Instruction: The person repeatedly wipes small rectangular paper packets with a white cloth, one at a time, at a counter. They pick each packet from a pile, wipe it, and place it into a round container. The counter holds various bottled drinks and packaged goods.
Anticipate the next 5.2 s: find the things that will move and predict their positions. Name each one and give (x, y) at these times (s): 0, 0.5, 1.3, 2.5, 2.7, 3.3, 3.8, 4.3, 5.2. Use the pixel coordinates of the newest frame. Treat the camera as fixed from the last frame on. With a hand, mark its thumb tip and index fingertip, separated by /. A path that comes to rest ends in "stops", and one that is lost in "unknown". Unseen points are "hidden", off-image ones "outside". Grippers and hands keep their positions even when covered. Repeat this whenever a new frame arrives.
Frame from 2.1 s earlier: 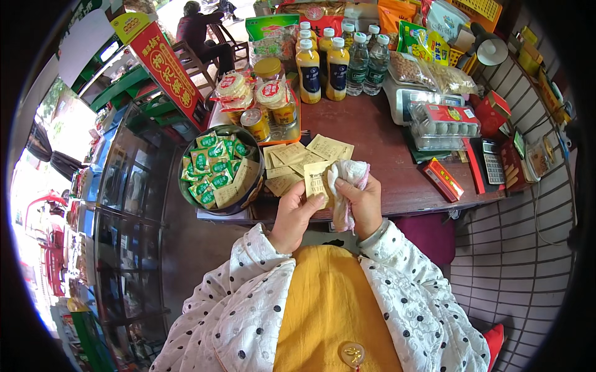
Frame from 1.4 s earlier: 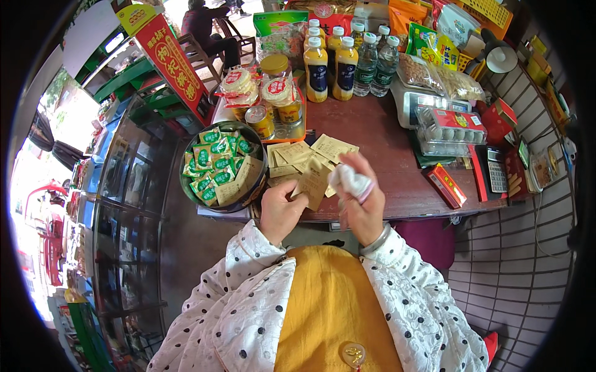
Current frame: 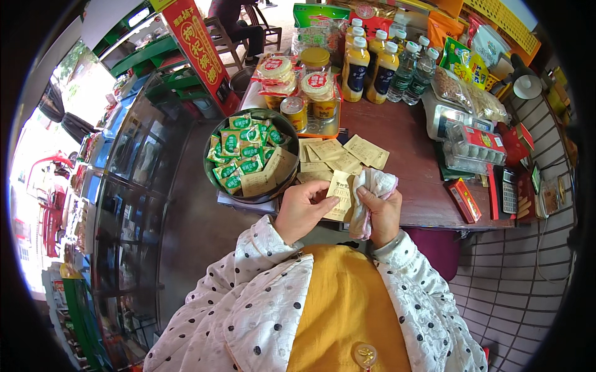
white cloth with pink edge: (371, 198) (353, 201) (354, 203) (362, 208) (364, 209) (371, 211) (400, 205) (401, 195) (401, 178)
tan paper packet: (341, 195) (325, 182) (257, 137) (267, 142) stops
tan paper packet: hidden hidden hidden hidden hidden hidden hidden (331, 140) (375, 175)
left hand: (335, 201)/(335, 190) (316, 184)/(315, 176) (248, 137)/(249, 130) (257, 137)/(258, 132) (258, 138)/(257, 132) (336, 165)/(328, 140) (330, 165)/(323, 154) (318, 139)/(316, 136) (376, 195)/(382, 169)
right hand: (359, 188)/(362, 175) (340, 196)/(340, 184) (340, 199)/(341, 192) (348, 206)/(350, 198) (349, 207)/(351, 199) (372, 198)/(364, 191) (407, 193)/(407, 172) (427, 180)/(415, 174) (389, 215)/(398, 169)

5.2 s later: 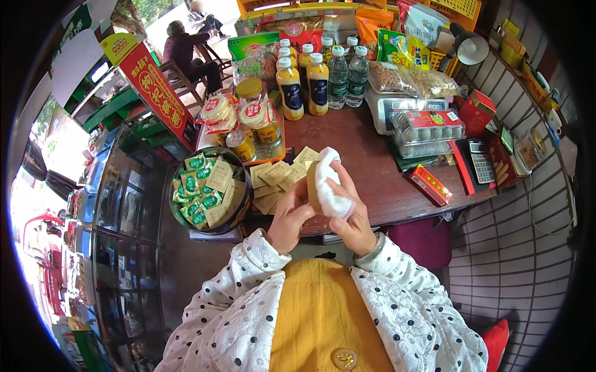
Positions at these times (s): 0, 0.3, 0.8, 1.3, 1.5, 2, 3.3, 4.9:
white cloth with pink edge: (331, 183) (312, 188) (323, 193) (307, 201) (303, 193) (335, 190) (334, 195) (299, 204)
tan paper packet: (313, 186) (292, 195) (282, 203) (277, 203) (278, 202) (291, 198) (310, 202) hidden
left hand: (316, 204)/(320, 178) (310, 200)/(304, 175) (285, 196)/(286, 180) (293, 203)/(289, 182) (294, 202)/(289, 179) (293, 194)/(295, 178) (311, 208)/(315, 203) (296, 215)/(303, 202)
right hand: (326, 220)/(326, 175) (314, 209)/(311, 185) (343, 169)/(332, 161) (330, 183)/(344, 152) (298, 215)/(315, 164) (348, 175)/(326, 173) (327, 190)/(322, 180) (306, 209)/(311, 181)

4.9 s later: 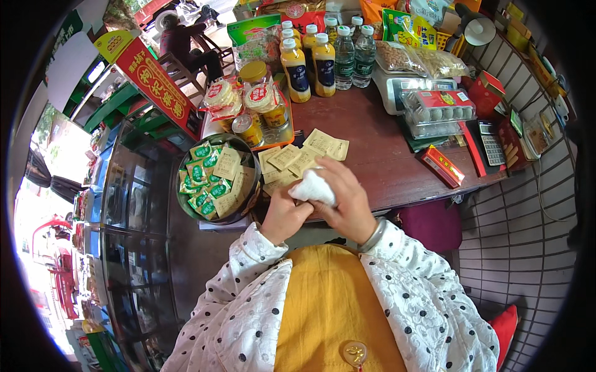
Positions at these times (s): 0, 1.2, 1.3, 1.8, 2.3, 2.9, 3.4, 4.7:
white cloth with pink edge: (314, 188) (361, 173) (359, 173) (348, 180) (341, 179) (331, 186) (330, 186) (335, 184)
tan paper packet: hidden (325, 176) (323, 177) (314, 195) (298, 167) (301, 182) (298, 172) (309, 174)
left hand: (311, 199)/(317, 185) (309, 201)/(305, 163) (303, 195)/(298, 157) (303, 181)/(309, 172) (294, 172)/(292, 162) (283, 171)/(285, 159) (291, 173)/(290, 165) (288, 194)/(298, 172)
right hand: (321, 193)/(326, 164) (349, 170)/(351, 157) (348, 170)/(349, 157) (338, 181)/(337, 166) (335, 174)/(331, 166) (322, 188)/(321, 174) stops

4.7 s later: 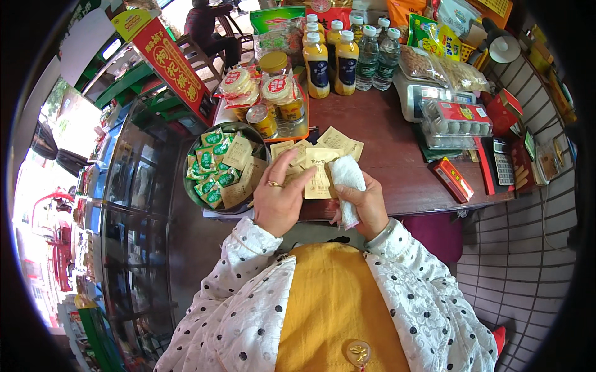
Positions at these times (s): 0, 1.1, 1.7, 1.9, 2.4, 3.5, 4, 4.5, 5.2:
white cloth with pink edge: (346, 186) (341, 191) (335, 192) (339, 190) (359, 193) (369, 175) (376, 178) (358, 170) (333, 192)
tan paper packet: (321, 173) (222, 167) (226, 171) stops
tan paper packet: (297, 152) (297, 152) (297, 152) (297, 152) hidden (344, 167) (342, 178) (337, 183) (323, 163)
left hand: (298, 192)/(311, 171) (216, 181)/(224, 169) (212, 189)/(222, 180) (216, 184)/(220, 173) (294, 153)/(296, 140) (346, 176)/(347, 164) (343, 187)/(346, 173) (340, 193)/(348, 178) (315, 174)/(328, 165)
right hand: (336, 186)/(337, 175) (330, 192)/(329, 184) (324, 192)/(324, 185) (330, 188)/(330, 179) (354, 186)/(346, 179) (372, 173)/(365, 161) (367, 179)/(371, 161) (356, 177)/(367, 149) (344, 203)/(332, 183)

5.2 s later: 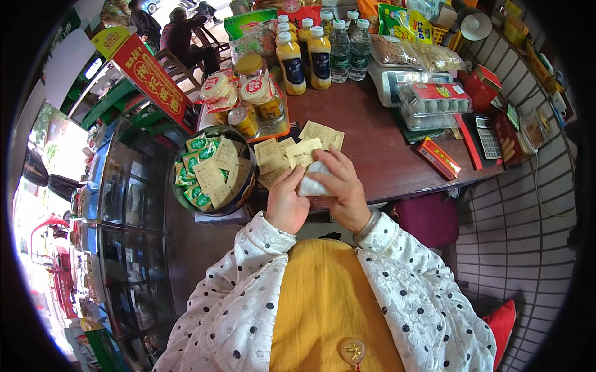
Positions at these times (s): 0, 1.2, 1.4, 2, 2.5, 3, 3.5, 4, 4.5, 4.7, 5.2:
white cloth with pink edge: (317, 180) (343, 170) (325, 167) (344, 165) (346, 169) (340, 176) (333, 176) (329, 179) (327, 183) (327, 185) (322, 186)
tan paper packet: (304, 153) (302, 160) (307, 173) (297, 151) (343, 171) (313, 160) (309, 162) (287, 171) (218, 164) (213, 162) (222, 169)
left hand: (297, 164)/(309, 155) (301, 167)/(306, 152) (318, 179)/(323, 164) (296, 159)/(302, 147) (331, 186)/(327, 168) (313, 172)/(306, 165) (308, 171)/(305, 160) (276, 179)/(277, 174) (212, 171)/(209, 168) (211, 170)/(207, 168) (215, 176)/(205, 166)
right hand: (329, 190)/(314, 171) (327, 180)/(334, 154) (324, 176)/(336, 141) (343, 152)/(334, 151) (342, 161)/(327, 161) (346, 154)/(326, 160) (325, 173)/(325, 152) (321, 173)/(317, 161) (319, 176)/(314, 167) (317, 179)/(314, 170) (313, 180)/(310, 171)

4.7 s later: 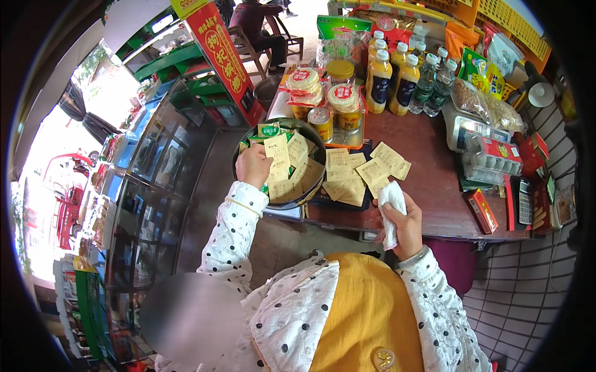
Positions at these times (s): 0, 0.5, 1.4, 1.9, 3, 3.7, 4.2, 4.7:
white cloth with pink edge: (391, 210) (386, 210) (406, 213) (422, 219) (429, 202) (431, 204) (434, 206) (419, 209)
tan paper packet: (277, 153) (282, 162) (287, 166) stops
tan paper packet: (356, 161) (356, 161) (356, 161) (363, 162) (400, 190) (403, 190) (413, 198) (398, 204)
left hand: (273, 160)/(269, 157) (274, 168)/(267, 155) (359, 192)/(356, 171) (368, 179)/(364, 156) (396, 194)/(398, 179) (395, 193)/(400, 184) (387, 203)/(391, 182) (387, 204)/(409, 199)
right hand: (385, 203)/(383, 193) (380, 202)/(378, 193) (402, 206)/(402, 194) (418, 214)/(417, 201) (423, 205)/(439, 175) (434, 195)/(431, 176) (431, 197)/(426, 190) (418, 194)/(409, 191)

